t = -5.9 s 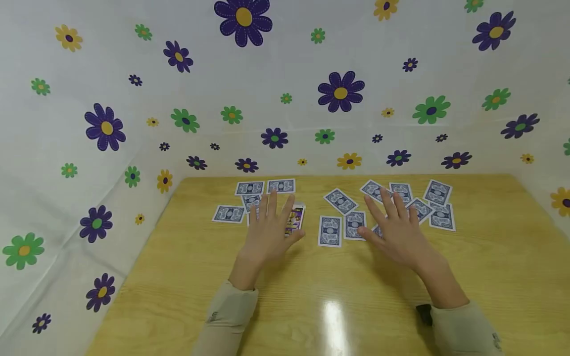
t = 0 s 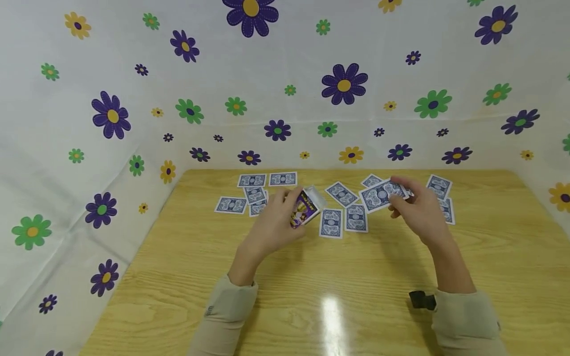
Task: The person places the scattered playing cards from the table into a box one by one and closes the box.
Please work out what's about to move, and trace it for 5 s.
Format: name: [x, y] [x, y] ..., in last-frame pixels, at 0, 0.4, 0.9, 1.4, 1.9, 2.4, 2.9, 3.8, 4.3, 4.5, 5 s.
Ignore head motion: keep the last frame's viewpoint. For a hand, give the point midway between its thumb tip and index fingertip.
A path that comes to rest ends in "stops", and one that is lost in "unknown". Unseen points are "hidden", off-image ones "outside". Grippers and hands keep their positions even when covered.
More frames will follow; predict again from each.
purple and white card box: [303, 209] [312, 211] [317, 218] stops
blue-backed playing card: [384, 195] [375, 188] [354, 196] [354, 196] [350, 205] [347, 207] [344, 204] [337, 205] [334, 209] stops
left hand: [293, 205] [302, 206] [308, 213] stops
right hand: [375, 186] [373, 181] [352, 190] [351, 193] [347, 200] [344, 201] [344, 200] [331, 203] [326, 209] stops

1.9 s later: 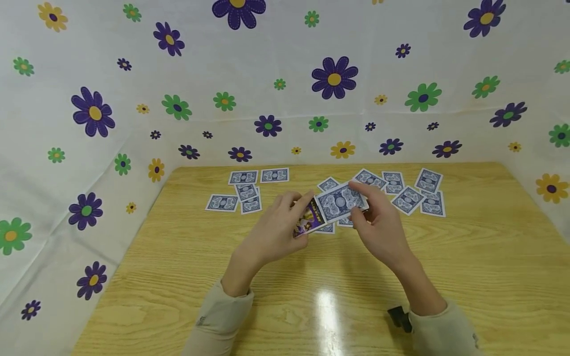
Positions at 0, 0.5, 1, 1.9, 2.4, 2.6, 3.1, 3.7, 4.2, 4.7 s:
purple and white card box: [306, 218] [307, 219] [306, 216] [307, 216] [308, 216] [308, 216] [309, 216] [307, 215] [304, 213] [296, 209]
blue-backed playing card: [341, 201] [338, 203] [335, 200] [328, 201] [326, 205] [324, 205] [323, 207] [321, 207] hidden hidden
left hand: [300, 210] [299, 212] [298, 210] [300, 209] [299, 210] [299, 210] [299, 210] [299, 210] [294, 209] [286, 206]
right hand: [339, 196] [335, 198] [335, 197] [323, 200] [318, 205] [317, 207] [316, 208] [312, 208] [314, 207] [330, 211]

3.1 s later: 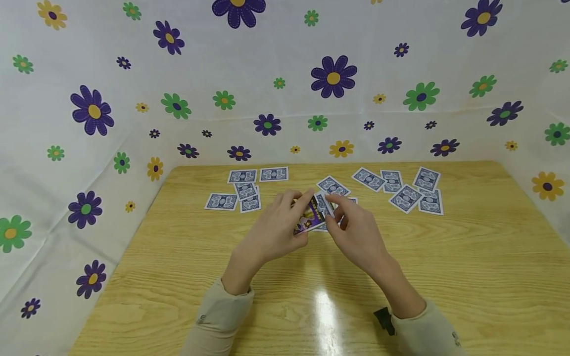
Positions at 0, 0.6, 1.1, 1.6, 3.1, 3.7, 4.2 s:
purple and white card box: [308, 214] [307, 214] [304, 211] [296, 208] [293, 208] stops
blue-backed playing card: [351, 202] [351, 202] [351, 202] [348, 213] [352, 223] [355, 223] [355, 227]
left hand: [299, 208] [298, 209] [294, 207] [285, 204] stops
right hand: [315, 206] [312, 206] [314, 205] [330, 209] [339, 214] stops

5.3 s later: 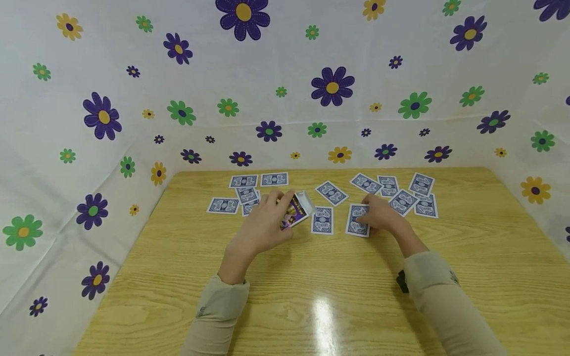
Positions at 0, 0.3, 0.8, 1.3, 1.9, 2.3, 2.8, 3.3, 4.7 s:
purple and white card box: [293, 212] [293, 212] [294, 211] [295, 211] [300, 211] [305, 208] [306, 206] stops
blue-backed playing card: [359, 221] [363, 216] [365, 216] [354, 200] [351, 187] [342, 188] [339, 192] [336, 195] [330, 198]
left hand: [284, 207] [283, 207] [284, 208] [284, 207] [289, 207] [296, 204] [296, 203] [297, 203] [301, 204]
right hand: [346, 209] [350, 204] [353, 208] [349, 195] [344, 190] [339, 192] [336, 195] [332, 198] [330, 194]

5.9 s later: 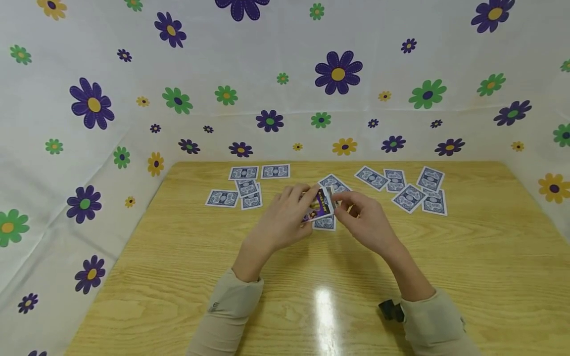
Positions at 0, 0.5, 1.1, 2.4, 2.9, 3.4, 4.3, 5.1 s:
blue-backed playing card: [409, 198] [409, 198] [409, 198] [408, 198] [410, 200] [414, 196] [405, 190] [374, 187]
blue-backed playing card: [430, 178] [430, 178] [430, 178] [418, 180] [421, 184] stops
right hand: [322, 203] [317, 205] [342, 191] [393, 192] [397, 196] [401, 192] [393, 185] [364, 182]

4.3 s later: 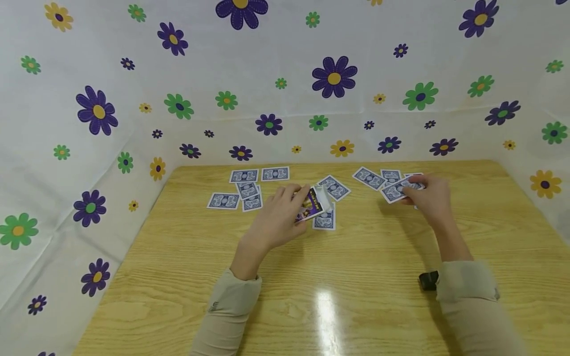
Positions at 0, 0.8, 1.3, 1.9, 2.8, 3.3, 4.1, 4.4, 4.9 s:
blue-backed playing card: [402, 189] [371, 186] [354, 184] [350, 187] [346, 190] [345, 191] [340, 194] stops
right hand: [390, 184] [361, 182] [350, 182] [346, 185] [341, 191] [343, 187] [338, 191] [337, 192] [335, 194]

